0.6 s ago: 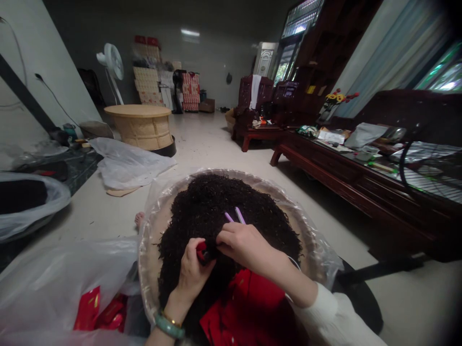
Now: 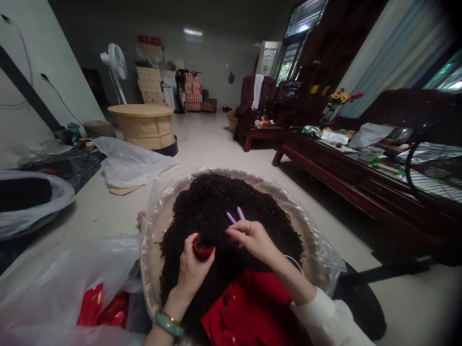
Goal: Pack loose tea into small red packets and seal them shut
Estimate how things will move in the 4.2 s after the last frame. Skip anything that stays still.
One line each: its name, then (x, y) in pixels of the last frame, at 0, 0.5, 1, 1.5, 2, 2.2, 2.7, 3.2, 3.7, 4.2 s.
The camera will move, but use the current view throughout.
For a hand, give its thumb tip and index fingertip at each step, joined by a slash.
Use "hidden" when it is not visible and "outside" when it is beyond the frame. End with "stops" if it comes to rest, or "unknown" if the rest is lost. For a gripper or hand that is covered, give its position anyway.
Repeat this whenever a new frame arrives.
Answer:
red tea packet with gold label: (203, 250) (207, 245) (215, 241) (214, 257) (212, 265) (212, 264) (212, 264) (214, 268) stops
purple mini heat sealer: (238, 217) (238, 217) (238, 217) (238, 217) (238, 217) (238, 217) (239, 221) (223, 244) stops
left hand: (210, 247)/(197, 234) (217, 248)/(201, 229) (217, 254)/(214, 241) (219, 245)/(219, 241) (218, 245)/(217, 245) (221, 249)/(219, 246) (222, 253)/(220, 246) (226, 257)/(224, 249) stops
right hand: (224, 234)/(224, 237) (248, 224)/(236, 222) (224, 230)/(228, 227) (216, 240)/(216, 237) (213, 244)/(215, 245) (223, 232)/(222, 230) (242, 232)/(240, 221) (228, 254)/(224, 243) (230, 246)/(225, 241) (230, 249)/(225, 243)

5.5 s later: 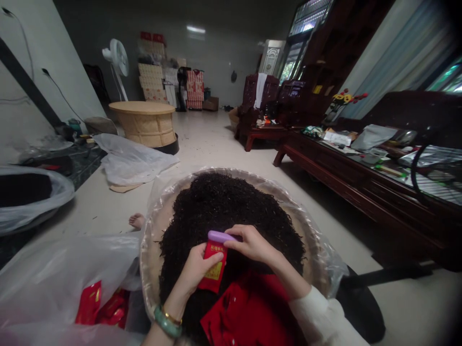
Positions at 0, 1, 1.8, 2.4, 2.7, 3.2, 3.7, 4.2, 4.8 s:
red tea packet with gold label: (213, 266) (216, 265) (216, 259) (191, 233) (128, 299) stops
purple mini heat sealer: (226, 238) (222, 239) (242, 239) stops
left hand: (226, 254)/(222, 249) (217, 236)/(216, 233) (221, 245)/(217, 240) (182, 230)/(193, 224) (175, 234)/(185, 226) (220, 253)/(219, 250) (229, 297)/(229, 284) (231, 291)/(229, 283) (227, 258)/(226, 248)
right hand: (223, 244)/(221, 240) (220, 245)/(218, 244) (219, 238)/(218, 235) (213, 223)/(204, 222) (219, 239)/(216, 237) (239, 292)/(235, 291) (241, 298)/(229, 289) (238, 283)/(236, 286) (246, 245)/(248, 249)

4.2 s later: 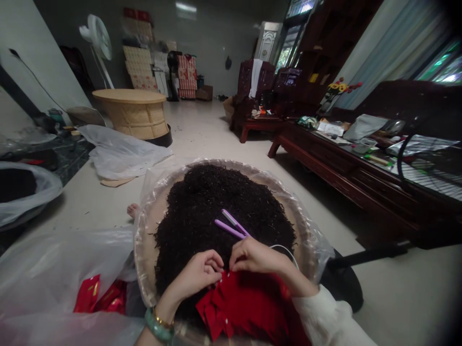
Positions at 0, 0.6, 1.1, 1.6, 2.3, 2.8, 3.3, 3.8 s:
red tea packet with gold label: hidden (232, 261) (202, 233) (207, 241) (199, 234) (200, 231) (196, 228) (191, 227)
left hand: (225, 277)/(223, 270) (220, 247)/(220, 238) (206, 230)/(209, 227) (209, 235)/(213, 233) (191, 227)/(196, 228) (193, 235)/(199, 215) (194, 230)/(194, 214) (192, 228)/(189, 214)
right hand: (231, 270)/(229, 273) (239, 234)/(240, 238) (214, 239)/(206, 222) (205, 222)/(200, 216) (199, 245)/(202, 248) (199, 224)/(194, 239) (212, 211)/(196, 225) (236, 237)/(236, 209)

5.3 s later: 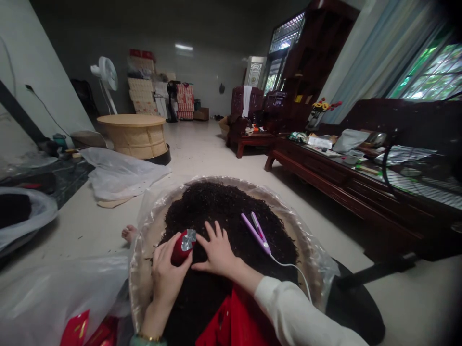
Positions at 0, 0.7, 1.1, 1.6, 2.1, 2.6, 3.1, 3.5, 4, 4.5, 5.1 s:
red tea packet with gold label: (183, 247) (193, 243) (206, 239) (207, 240) (206, 240) (206, 243) (208, 239) (210, 242) (207, 249) (207, 254) (206, 253)
handful of dark tea leaves: (216, 244) (226, 226) (232, 215) (219, 219) (212, 226) hidden hidden hidden hidden hidden hidden
left hand: (186, 247)/(181, 232) (196, 245)/(191, 229) (207, 244)/(204, 228) (208, 245)/(205, 227) (207, 245)/(202, 228) (208, 245)/(203, 229) (207, 248)/(201, 230) (213, 249)/(203, 232) (214, 255)/(210, 243) (215, 255)/(215, 243) (217, 252)/(215, 240)

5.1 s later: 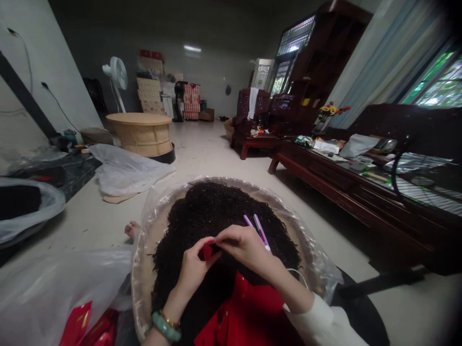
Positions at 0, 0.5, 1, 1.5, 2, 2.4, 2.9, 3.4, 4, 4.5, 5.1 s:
purple mini heat sealer: (258, 233) (258, 233) (258, 233) (258, 233) (258, 233) (258, 233) (254, 226) (226, 244) (221, 247) (226, 242) (225, 243)
red tea packet with gold label: (208, 252) (204, 248) (210, 249) (210, 257) (212, 266) (214, 274) (211, 264) (214, 271) (213, 276) (213, 270) (213, 270)
left hand: (218, 251)/(216, 240) (215, 249)/(210, 237) (219, 250)/(215, 242) (212, 241)/(215, 239) (215, 240)/(215, 245) (226, 255)/(223, 248) (224, 253)/(220, 247) (228, 259)/(223, 254) (215, 241)/(217, 240) (226, 258)/(223, 250) (215, 237)/(218, 235)
right hand: (217, 242)/(210, 246) (213, 249)/(211, 246) (216, 236)/(210, 238) (230, 220)/(231, 225) (216, 242)/(216, 246) (215, 245)/(215, 248) (256, 233)/(258, 226) (231, 254)/(224, 243) (225, 255)/(219, 249) (226, 250)/(221, 244) (223, 250)/(220, 248)

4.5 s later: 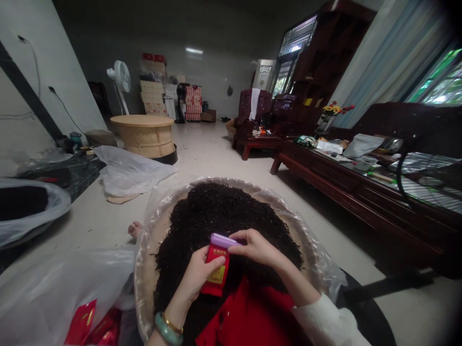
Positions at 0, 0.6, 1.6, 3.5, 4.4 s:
purple mini heat sealer: (227, 242) (227, 243) (225, 243) hidden (249, 250)
red tea packet with gold label: (215, 270) (214, 270) (213, 271) (174, 256) hidden
left hand: (228, 258)/(224, 251) (217, 237)/(219, 235) (216, 237)/(219, 235) (199, 237)/(204, 232) (209, 236)/(212, 230)
right hand: (227, 251)/(223, 244) (225, 250)/(222, 249) (223, 250)/(221, 247) (219, 225)/(212, 223) (218, 258)/(214, 257)

